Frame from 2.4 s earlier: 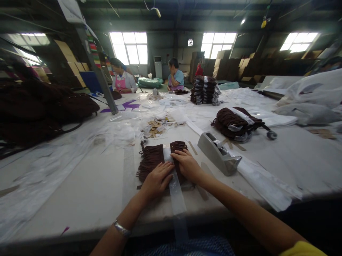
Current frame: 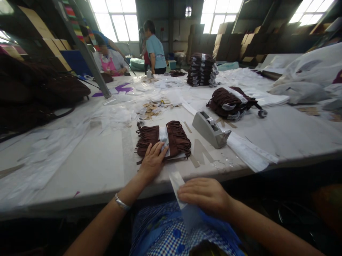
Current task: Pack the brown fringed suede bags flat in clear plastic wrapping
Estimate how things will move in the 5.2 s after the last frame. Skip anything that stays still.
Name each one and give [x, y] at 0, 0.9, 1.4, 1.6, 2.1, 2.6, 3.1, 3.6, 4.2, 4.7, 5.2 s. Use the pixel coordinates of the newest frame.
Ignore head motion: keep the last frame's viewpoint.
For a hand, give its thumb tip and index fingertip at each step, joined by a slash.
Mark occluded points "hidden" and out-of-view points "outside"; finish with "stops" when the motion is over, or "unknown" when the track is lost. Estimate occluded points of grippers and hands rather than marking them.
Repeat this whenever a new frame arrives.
clear plastic wrapping strip: [171, 167] [163, 143] [163, 145] [165, 145] [164, 144] [167, 150] [165, 152] [160, 144] [163, 144] [165, 143] [164, 141]
left hand: [165, 159]/[169, 147] [166, 164]/[167, 154] [164, 164]/[167, 155] [163, 163]/[167, 155] [164, 165]/[167, 156] [161, 165]/[168, 156] [163, 167]/[168, 156] [163, 166]/[165, 156] [163, 159]/[161, 149] [164, 150]/[164, 146] [166, 151]/[167, 147]
right hand: [190, 203]/[180, 200] [173, 139]/[163, 139] [162, 134]/[154, 138] [162, 137]/[160, 141] [173, 148]/[166, 149] [188, 184]/[189, 186] [173, 192]/[168, 198] [168, 150]/[159, 150] [159, 130]/[159, 131] [161, 129]/[162, 127] [159, 130]/[158, 122]

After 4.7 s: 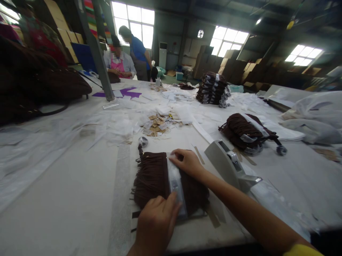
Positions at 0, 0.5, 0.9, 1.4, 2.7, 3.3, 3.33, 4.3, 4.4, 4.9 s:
brown fringed suede bag: [170, 184] [171, 184] [171, 183] [170, 177] [170, 179] [170, 178] [169, 177] [169, 179] [168, 178] [173, 179]
clear plastic wrapping strip: [176, 185] [175, 178] [173, 175] [172, 166] [175, 167] [174, 170] [173, 169] [172, 169] [172, 171] [176, 181]
small piece of clear tape: hidden hidden hidden hidden [260, 187] [200, 171] [193, 168] [167, 141] [168, 156] hidden
left hand: [177, 202]/[176, 194] [176, 198]/[178, 190] [175, 197]/[182, 173] [177, 195]/[183, 172] [180, 196]/[184, 173] [178, 196]/[182, 174] [178, 197]/[182, 174] [176, 199]/[183, 174] [177, 197]/[183, 174] [184, 232]/[192, 217]
right hand: [171, 159]/[171, 156] [168, 160]/[168, 146] [165, 158]/[165, 144] [240, 153]/[238, 150] [264, 190]/[260, 193] [202, 169]/[202, 171] [195, 168]/[197, 169] [168, 143]/[167, 143] [169, 150]/[166, 151] [195, 176]/[185, 167]

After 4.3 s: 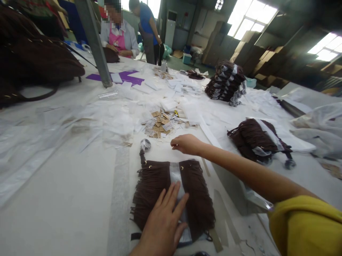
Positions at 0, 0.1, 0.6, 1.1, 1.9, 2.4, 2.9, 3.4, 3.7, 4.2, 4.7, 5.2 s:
brown fringed suede bag: [174, 199] [173, 199] [179, 204] [183, 207] [181, 206] [179, 205] [177, 203] [176, 202] [177, 202] [180, 205] [176, 202] [163, 197]
clear plastic wrapping strip: [176, 185] [178, 189] [196, 226] stops
small piece of clear tape: [173, 148] [173, 169] hidden hidden hidden hidden hidden hidden hidden hidden hidden hidden
left hand: [179, 220]/[189, 195] [180, 219]/[190, 195] outside/[198, 253] outside/[171, 253] [162, 229]/[170, 214] [164, 207]/[168, 197] [162, 203]/[168, 194] [162, 205]/[168, 196] [162, 205]/[168, 196] [151, 204]/[157, 199] [150, 183]/[163, 180] [123, 189]/[132, 189]
right hand: [173, 152]/[172, 151] [175, 162]/[171, 161] [203, 200]/[193, 190] [240, 231]/[229, 229] [218, 203]/[204, 197] [199, 176]/[192, 165] [193, 178]/[187, 164] [213, 166]/[209, 165] [204, 178]/[195, 175] [209, 197]/[202, 197] [203, 203]/[193, 202] [227, 215]/[215, 213]

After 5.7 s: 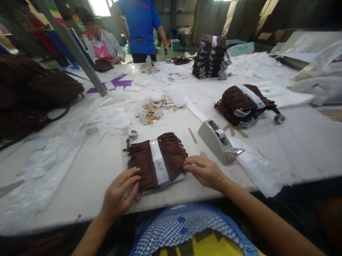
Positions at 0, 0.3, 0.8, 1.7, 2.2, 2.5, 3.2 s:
left hand: [138, 186]/[143, 180] [150, 191]/[155, 184] [128, 190]/[133, 182] [114, 190]/[117, 186] [128, 191]/[132, 188] [133, 171]/[138, 163] [135, 172]/[135, 164]
right hand: [193, 170]/[185, 169] [192, 167]/[188, 168] [185, 174]/[176, 175] [174, 180]/[165, 181] [174, 181]/[167, 181] [165, 161]/[159, 157] [159, 138]/[156, 136]

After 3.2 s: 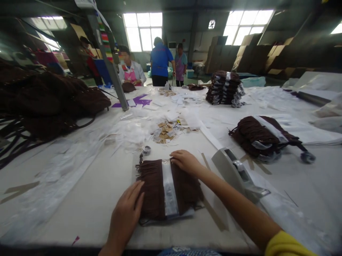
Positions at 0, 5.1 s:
left hand: [145, 196]/[145, 185] outside

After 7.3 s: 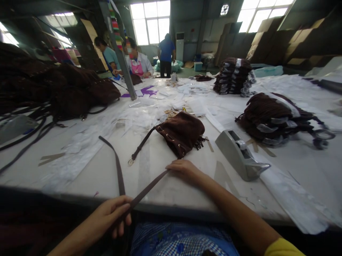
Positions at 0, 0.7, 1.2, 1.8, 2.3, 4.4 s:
brown fringed suede bag with long strap: [181, 133] [184, 135] [185, 134] [183, 133] [147, 129] hidden
left hand: [132, 204]/[136, 205] [161, 180]/[166, 178] [161, 177]/[163, 177] [139, 180]/[145, 175] [48, 155]/[52, 154] [11, 124]/[11, 126]
right hand: [172, 171]/[166, 170] [169, 180]/[165, 175] [167, 183]/[160, 176] [167, 180]/[160, 178] [113, 171]/[103, 172] unknown

